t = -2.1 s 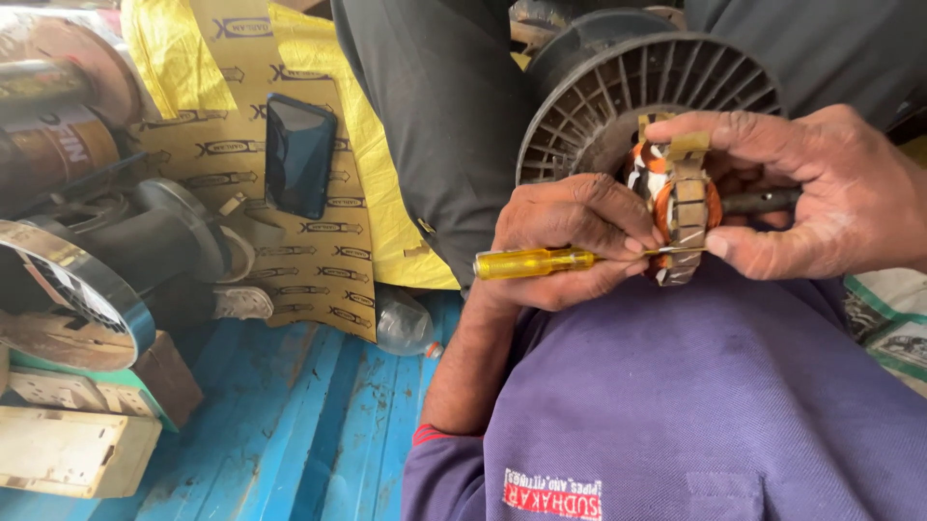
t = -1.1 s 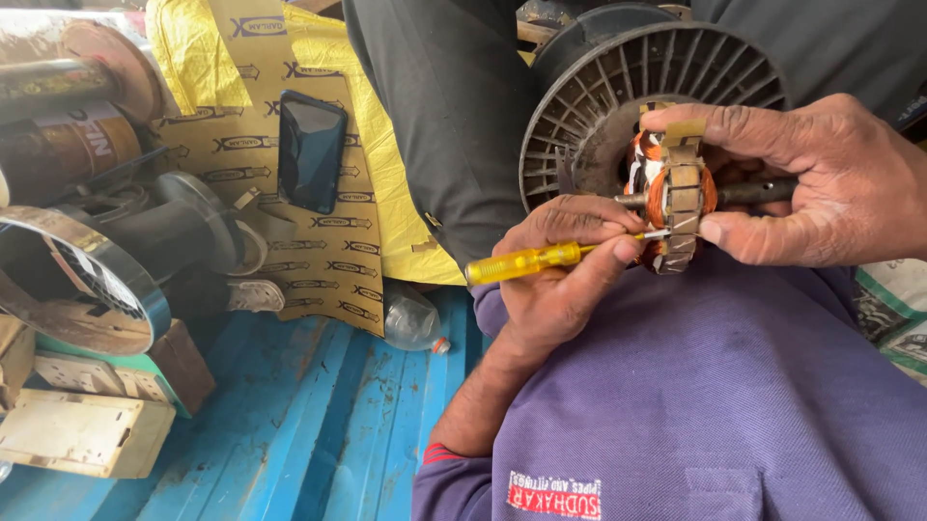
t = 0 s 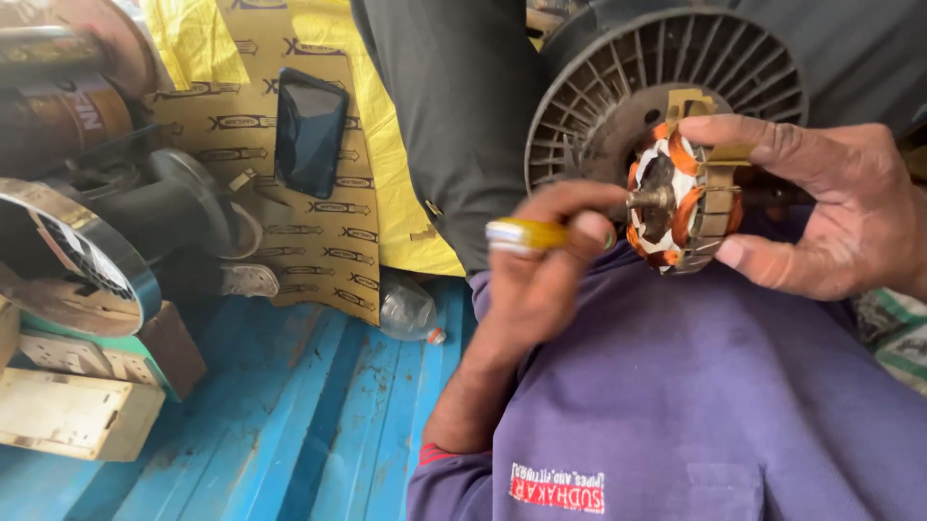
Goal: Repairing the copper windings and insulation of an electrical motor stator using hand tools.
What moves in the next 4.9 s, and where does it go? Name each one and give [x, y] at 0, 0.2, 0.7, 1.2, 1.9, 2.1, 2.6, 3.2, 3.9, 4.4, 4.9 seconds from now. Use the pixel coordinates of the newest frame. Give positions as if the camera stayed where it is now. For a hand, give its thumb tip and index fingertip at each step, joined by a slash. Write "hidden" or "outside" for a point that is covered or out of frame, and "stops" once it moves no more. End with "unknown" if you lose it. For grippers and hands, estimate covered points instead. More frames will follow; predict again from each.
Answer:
motor stator with copper windings: [684, 191] [683, 188] [686, 211] [683, 185] [676, 178] [669, 174] [659, 171] [656, 172] [655, 171] [659, 170] [667, 167]
yellow-handled screwdriver: [536, 236] [584, 239] [638, 334] [598, 278] [624, 293] [627, 305] [621, 321] [619, 323] [645, 336] [651, 338] [673, 342]
left hand: [593, 228]/[602, 207] [668, 246]/[654, 229] [671, 274]/[661, 262] [668, 263]/[657, 231] [668, 257]/[653, 237] [670, 264]/[652, 244] [662, 287]/[647, 263] [666, 289]/[650, 262] [664, 274]/[648, 250] [664, 273]/[652, 250] [668, 261]/[660, 243]
right hand: [730, 247]/[696, 133] [727, 238]/[693, 126] [718, 285]/[690, 178] [714, 271]/[698, 159] [702, 274]/[691, 161] [699, 277]/[682, 162] [670, 277]/[653, 154] [666, 258]/[682, 255] [666, 260]/[696, 232] [670, 253]/[700, 226] [684, 250]/[713, 222]

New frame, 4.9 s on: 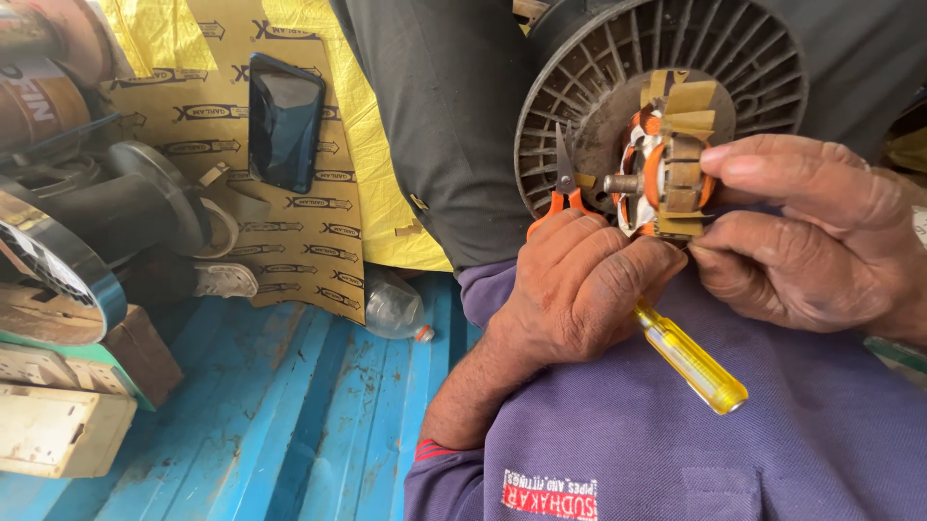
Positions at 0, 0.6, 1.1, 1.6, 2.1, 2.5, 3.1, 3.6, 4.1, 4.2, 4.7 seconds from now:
yellow-handled screwdriver: [678, 347] [675, 339] [661, 333] [664, 345] [666, 341] [671, 346] [676, 341] [658, 331] [616, 297] stops
left hand: [672, 261]/[665, 244] [678, 249]/[654, 239] [664, 251]/[644, 233] [674, 267]/[652, 246] [671, 264]/[654, 241] [677, 262]/[657, 239] [681, 256]/[658, 237] [666, 255]/[648, 234] [651, 245]/[630, 229] stops
right hand: [688, 249]/[719, 220] [677, 246]/[699, 210] [683, 248]/[706, 208] [685, 250]/[705, 213] stops

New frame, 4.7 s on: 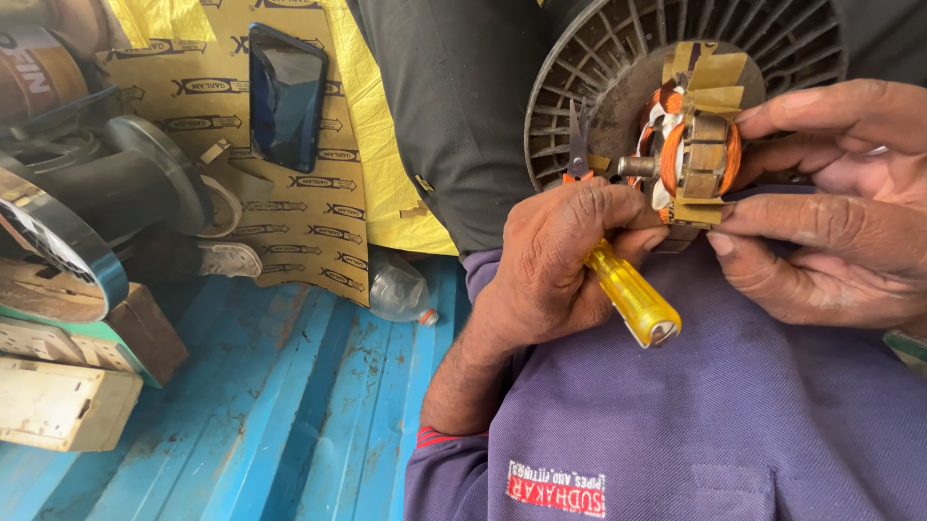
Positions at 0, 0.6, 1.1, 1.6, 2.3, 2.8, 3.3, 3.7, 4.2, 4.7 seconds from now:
motor stator with copper windings: [694, 146] [692, 146] [689, 147] [692, 145] [691, 151] [681, 158] [678, 171] [704, 174] [709, 169] [716, 168]
yellow-handled screwdriver: [624, 285] [597, 260] [623, 294] [629, 274] [590, 248] [588, 264] [679, 338] [434, 289] [543, 284] [563, 277]
left hand: [663, 239]/[642, 216] [649, 231]/[628, 210] [654, 239]/[643, 216] [659, 233]/[643, 214] [635, 235]/[621, 228] [637, 261]/[630, 253] [652, 315]/[636, 259] [473, 331]/[568, 261] [645, 281]/[633, 254] [657, 258]/[651, 240]
right hand: [710, 242]/[724, 208] [708, 239]/[724, 209] [707, 241]/[721, 214] [702, 246]/[717, 224] [707, 236]/[732, 206] [713, 239]/[749, 157] [716, 227]/[747, 76] [740, 233]/[733, 75] [745, 239]/[726, 89] [747, 235]/[725, 85]

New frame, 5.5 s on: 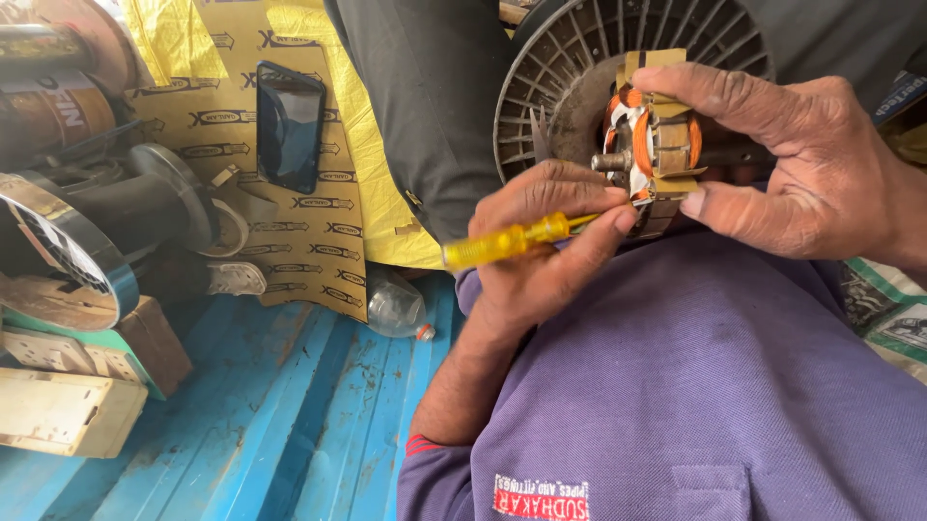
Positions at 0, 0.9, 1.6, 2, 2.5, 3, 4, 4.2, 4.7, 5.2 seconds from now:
yellow-handled screwdriver: [533, 236] [553, 242] [600, 261] [523, 222] [530, 213] [531, 195] [531, 244] [534, 228] [460, 233] [561, 200]
left hand: [627, 211]/[612, 191] [663, 215]/[638, 195] [685, 204]/[659, 203] [623, 210]/[609, 206] [640, 208]/[615, 208] [617, 206]/[612, 212] [595, 229]/[588, 219] [611, 222]/[600, 210] [510, 248]/[498, 236] [529, 229]/[520, 195]
right hand: [688, 195]/[647, 76] [691, 197]/[655, 84] [690, 204]/[652, 81] [692, 200]/[653, 89] [687, 203]/[652, 90] [691, 199]/[651, 88] [687, 203]/[644, 88] [690, 203]/[647, 86] [697, 207]/[648, 96] [698, 219]/[670, 57]

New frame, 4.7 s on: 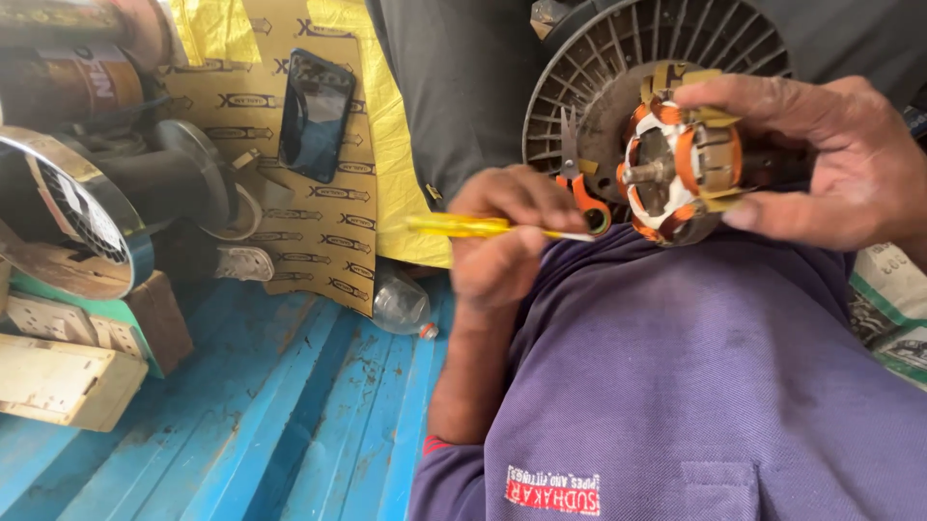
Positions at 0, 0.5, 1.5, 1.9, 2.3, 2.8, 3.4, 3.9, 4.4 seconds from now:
motor stator with copper windings: [681, 159] [698, 149] [692, 143] [692, 143] [692, 143] [692, 143] [706, 189] [722, 147] [740, 162]
yellow-handled screwdriver: [485, 227] [583, 205] [594, 250] [647, 258] stops
orange-handled scissors: [571, 174] [571, 174] [571, 174] [564, 174] [649, 328] [875, 168] [782, 198] [753, 193] [745, 206]
left hand: [546, 234]/[535, 221] [559, 223]/[554, 189] [581, 280]/[574, 253] [598, 213]/[558, 198] [684, 359]/[662, 318] [801, 333]/[819, 267] [771, 316]/[864, 210] [806, 283]/[922, 244] [816, 288]/[912, 247]
right hand: [726, 210]/[688, 101] [726, 221]/[711, 66] unknown

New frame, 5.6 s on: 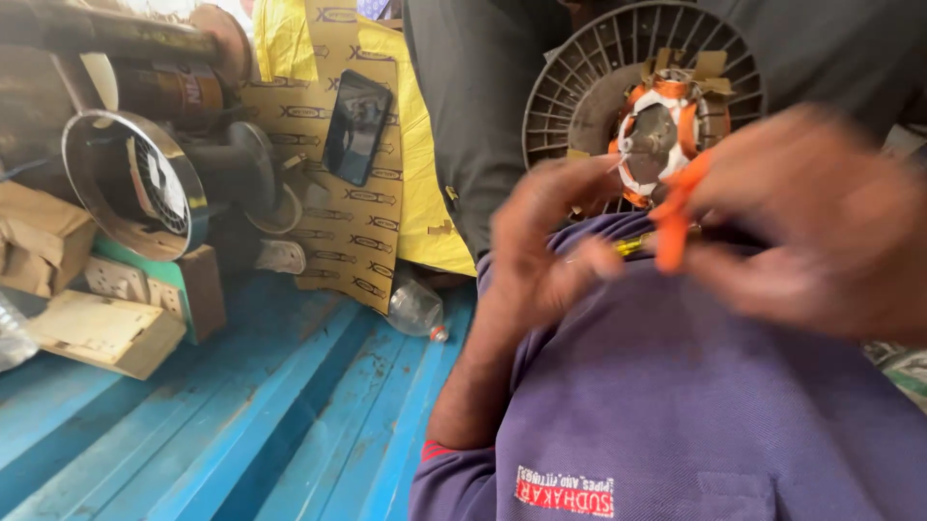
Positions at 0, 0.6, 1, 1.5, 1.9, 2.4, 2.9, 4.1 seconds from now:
motor stator with copper windings: [669, 133] [648, 127] [616, 112] [636, 103] [631, 92] [625, 93] [621, 96] [621, 87]
yellow-handled screwdriver: [632, 247] [632, 247] [632, 247] [486, 209] [536, 186] [535, 189] [528, 190] [534, 228]
orange-handled scissors: [675, 210] [566, 116] stops
left hand: [632, 225]/[610, 159] [541, 144]/[521, 107] [582, 220]/[581, 221] [510, 206]/[512, 143] [575, 137]/[559, 120] [571, 132]/[555, 127] [564, 130]/[548, 119] [568, 128]/[550, 129]
right hand: [684, 245]/[689, 176] [678, 203]/[691, 43] [615, 195]/[627, 33] [679, 145]/[623, 39] [679, 124]/[625, 37] [670, 122]/[619, 40] [667, 126]/[616, 44] [665, 129]/[613, 42]

